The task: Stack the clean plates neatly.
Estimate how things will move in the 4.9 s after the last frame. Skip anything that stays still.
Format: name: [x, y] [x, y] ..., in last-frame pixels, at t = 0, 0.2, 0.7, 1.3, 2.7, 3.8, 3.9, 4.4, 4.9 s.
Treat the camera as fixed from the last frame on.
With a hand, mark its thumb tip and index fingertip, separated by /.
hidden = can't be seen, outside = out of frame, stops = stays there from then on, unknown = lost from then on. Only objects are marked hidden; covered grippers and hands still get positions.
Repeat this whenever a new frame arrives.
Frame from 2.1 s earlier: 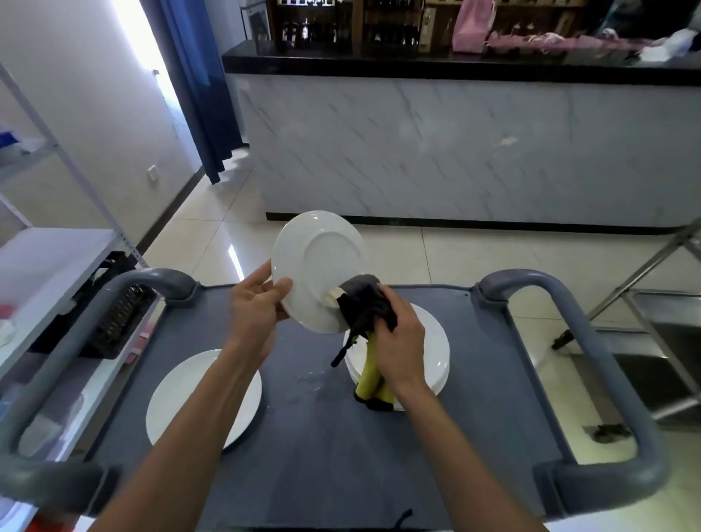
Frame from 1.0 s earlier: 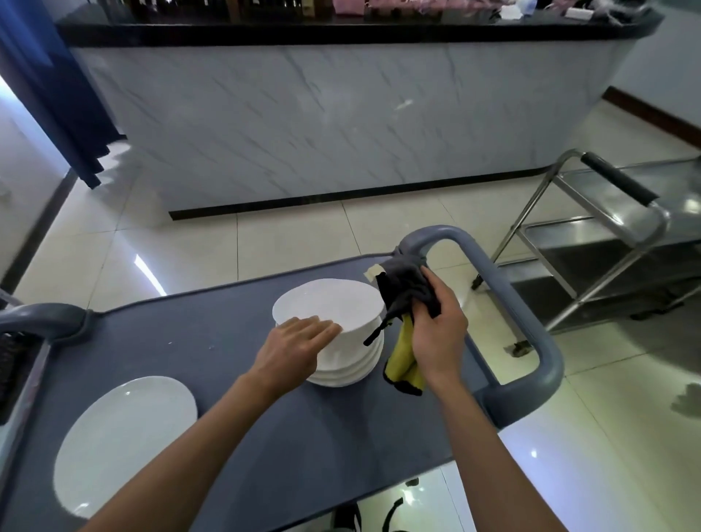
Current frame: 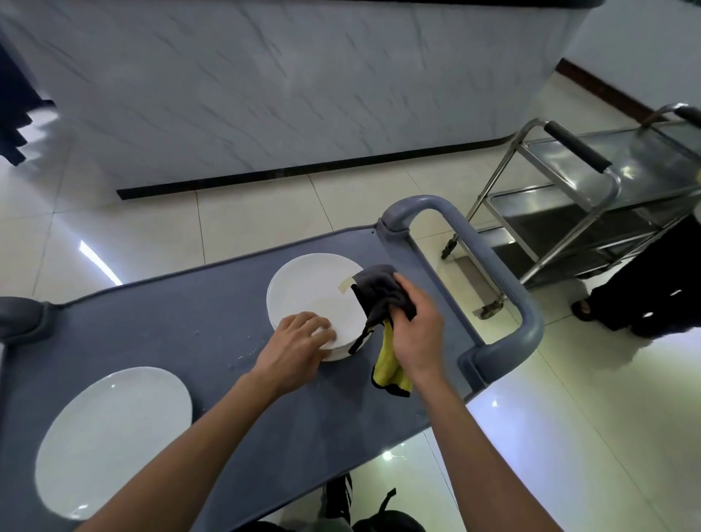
white round plate: [113, 441] [113, 441] [113, 441] [113, 441] [114, 444] [117, 441] [113, 443] [101, 438] [109, 405]
dark gray and yellow cloth: [383, 315] [375, 315] [294, 325] [153, 377] [123, 422] [106, 442] [106, 442] [96, 442] [61, 390]
left hand: [321, 351]/[330, 337] [321, 343]/[323, 327] [241, 350]/[246, 330] [74, 424]/[67, 400] [79, 456]/[35, 453] [48, 468]/[42, 464] [50, 475]/[53, 469] [40, 471]/[48, 447] [46, 447]/[50, 429]
right hand: [394, 303]/[395, 274] [386, 301]/[387, 273] [302, 308]/[294, 279] [158, 355]/[138, 329] [129, 404]/[113, 382] [133, 445]/[99, 421] [136, 442]/[100, 420] [128, 438]/[88, 423] [82, 387]/[42, 368]

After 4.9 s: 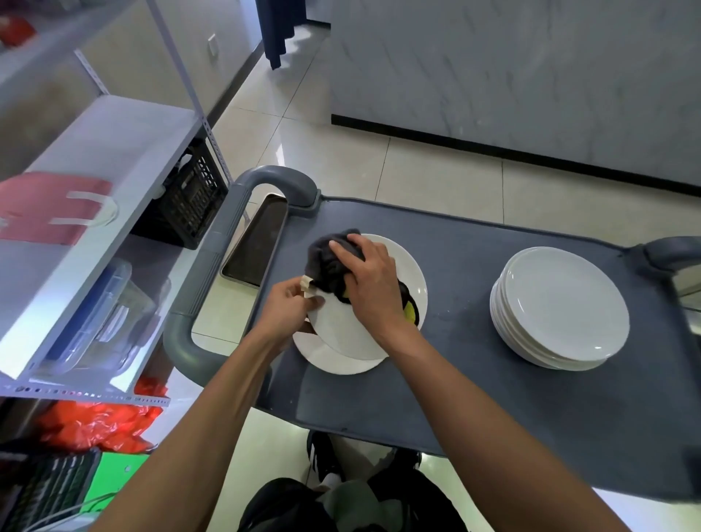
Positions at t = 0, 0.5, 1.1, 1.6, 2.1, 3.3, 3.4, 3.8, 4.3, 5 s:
white round plate: [367, 296] [359, 265] [355, 226] [353, 223] [372, 256] [375, 216] [374, 216] [378, 241] [404, 263] [390, 262]
dark gray and yellow cloth: [342, 267] [379, 241] [354, 272] [380, 260] [389, 226] [351, 275] [359, 274] [411, 233] [377, 215] [390, 224]
left hand: [320, 302]/[327, 291] [319, 274]/[325, 258] [319, 252]/[325, 237] [312, 247]/[314, 231] [330, 261]/[339, 246] [330, 239]/[336, 222] [327, 240]/[333, 221] [335, 252]/[343, 239] [356, 263]/[367, 251] [348, 263]/[359, 247]
right hand: [354, 272]/[339, 244] [392, 238]/[389, 209] [367, 273]/[369, 239] [401, 265]/[392, 232] [411, 227]/[399, 196] [376, 285]/[356, 253] [385, 285]/[365, 253] [436, 237]/[423, 207] [400, 215]/[387, 181] [412, 215]/[402, 185]

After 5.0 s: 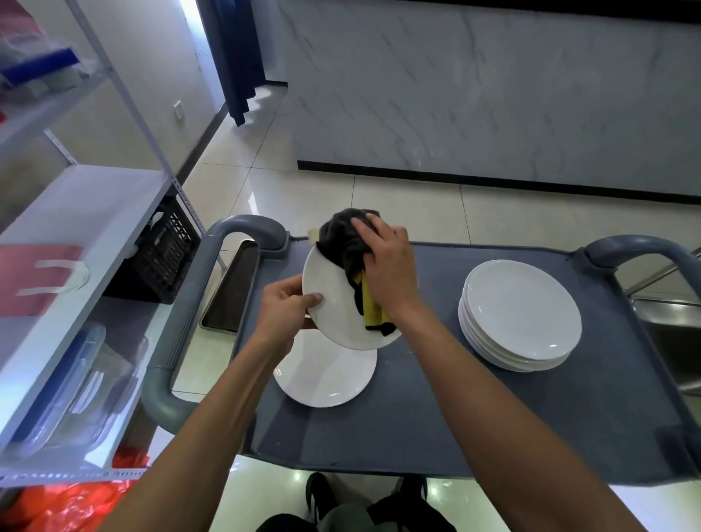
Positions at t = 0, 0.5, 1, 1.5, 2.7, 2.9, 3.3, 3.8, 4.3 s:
white round plate: [356, 290] [343, 256] [330, 219] [341, 216] [353, 254] [354, 255] [362, 262] [373, 272] [388, 273]
dark gray and yellow cloth: [353, 256] [385, 262] [358, 267] [354, 275] [392, 231] [396, 234] [402, 242] [414, 262] [427, 267]
left hand: [318, 296]/[326, 279] [310, 280]/[313, 261] [299, 254]/[296, 236] [305, 249]/[304, 232] [317, 246]/[329, 238] [316, 245]/[329, 242] [325, 254]/[337, 252] [342, 259]/[353, 246] [354, 265]/[367, 254]
right hand: [371, 245]/[359, 220] [402, 254]/[400, 223] [376, 267]/[382, 234] [375, 277]/[371, 241] [423, 226]/[408, 183] [425, 229]/[409, 187] [427, 234]/[413, 192] [438, 256]/[422, 211] [454, 270]/[431, 230]

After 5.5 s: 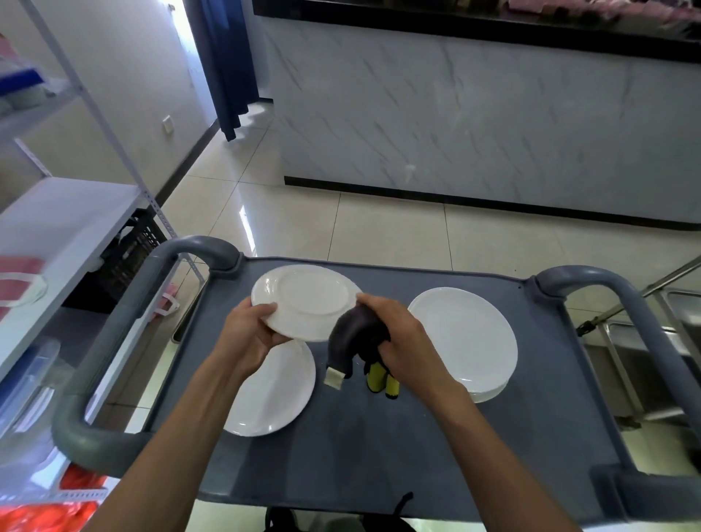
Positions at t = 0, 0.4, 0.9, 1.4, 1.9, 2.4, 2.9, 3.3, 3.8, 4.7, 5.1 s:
white round plate: [307, 302] [319, 287] [330, 285] [345, 297] [356, 299] [363, 293] [371, 288] [356, 266] [360, 263] [373, 287] [348, 292]
dark gray and yellow cloth: [359, 343] [335, 327] [332, 320] [348, 281] [352, 283] [363, 269] [401, 273] [396, 290] [396, 297] [393, 251] [352, 262]
left hand: [275, 309]/[280, 295] [292, 305]/[290, 280] [305, 303]/[305, 280] [323, 306]/[321, 281] [329, 302]/[331, 289] [342, 295]/[345, 272] [345, 298]/[345, 272] [335, 284]/[326, 258] [333, 285]/[322, 257] [344, 297]/[344, 272] [321, 297]/[325, 273]
right hand: [390, 340]/[357, 297] [363, 321]/[344, 285] [356, 316]/[343, 282] [368, 263]/[359, 233] [363, 281]/[353, 249] [373, 255]/[367, 229] [408, 246]/[402, 234] [409, 268]/[405, 248] [412, 284]/[411, 254] [400, 230]/[399, 207] [355, 263]/[351, 228]

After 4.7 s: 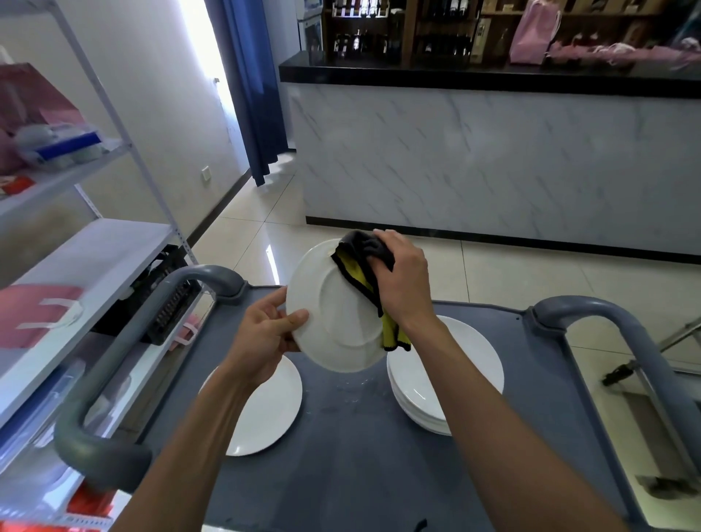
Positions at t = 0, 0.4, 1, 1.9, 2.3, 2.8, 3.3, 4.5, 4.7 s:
white round plate: [342, 306] [321, 312] [317, 311] [451, 336] [452, 348] [443, 362] stops
dark gray and yellow cloth: [366, 274] [325, 283] [337, 338] [523, 394] [541, 392] [522, 391] [502, 386] [368, 366] [324, 365]
left hand: [310, 313]/[315, 291] [294, 315]/[300, 293] [288, 314]/[298, 293] [398, 348]/[430, 338] [411, 374]/[449, 372] [409, 406]/[434, 398] [419, 406]/[437, 399] [319, 380]/[321, 349] [269, 379]/[269, 354]
right hand: [371, 255]/[371, 234] [329, 285]/[325, 253] [342, 340]/[343, 304] [533, 386]/[554, 352] [553, 382]/[572, 350] [530, 384]/[540, 349] [509, 378]/[518, 350] [373, 360]/[377, 330] [329, 357]/[332, 328]

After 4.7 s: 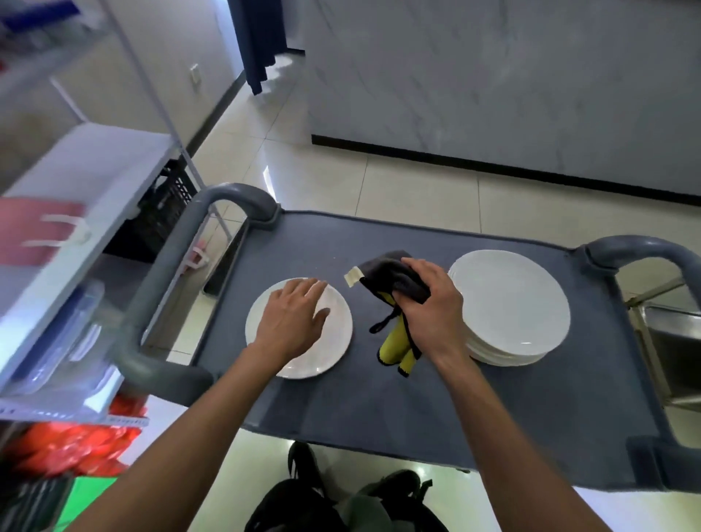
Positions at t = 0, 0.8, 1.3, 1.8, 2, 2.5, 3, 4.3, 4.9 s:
white round plate: [299, 328] [296, 329] [303, 325] [305, 329] [308, 321] [348, 282] [366, 242] [379, 189] [386, 199]
dark gray and yellow cloth: [394, 298] [312, 312] [297, 315] [297, 317] [293, 310] [334, 264] [405, 233] [417, 220] [372, 229]
left hand: [325, 309]/[322, 284] [264, 324]/[251, 312] [266, 316]/[256, 308] [265, 323]/[273, 309] [269, 320]/[277, 303] [308, 288]/[315, 269] [331, 255]/[335, 233] [346, 218]/[338, 198] [346, 224]/[355, 206]
right hand: [399, 291]/[403, 261] [313, 304]/[314, 278] [301, 320]/[300, 294] [310, 337]/[298, 304] [306, 329]/[292, 299] [349, 264]/[339, 235] [422, 234]/[421, 200] [429, 238]/[446, 205] [388, 232]/[384, 201]

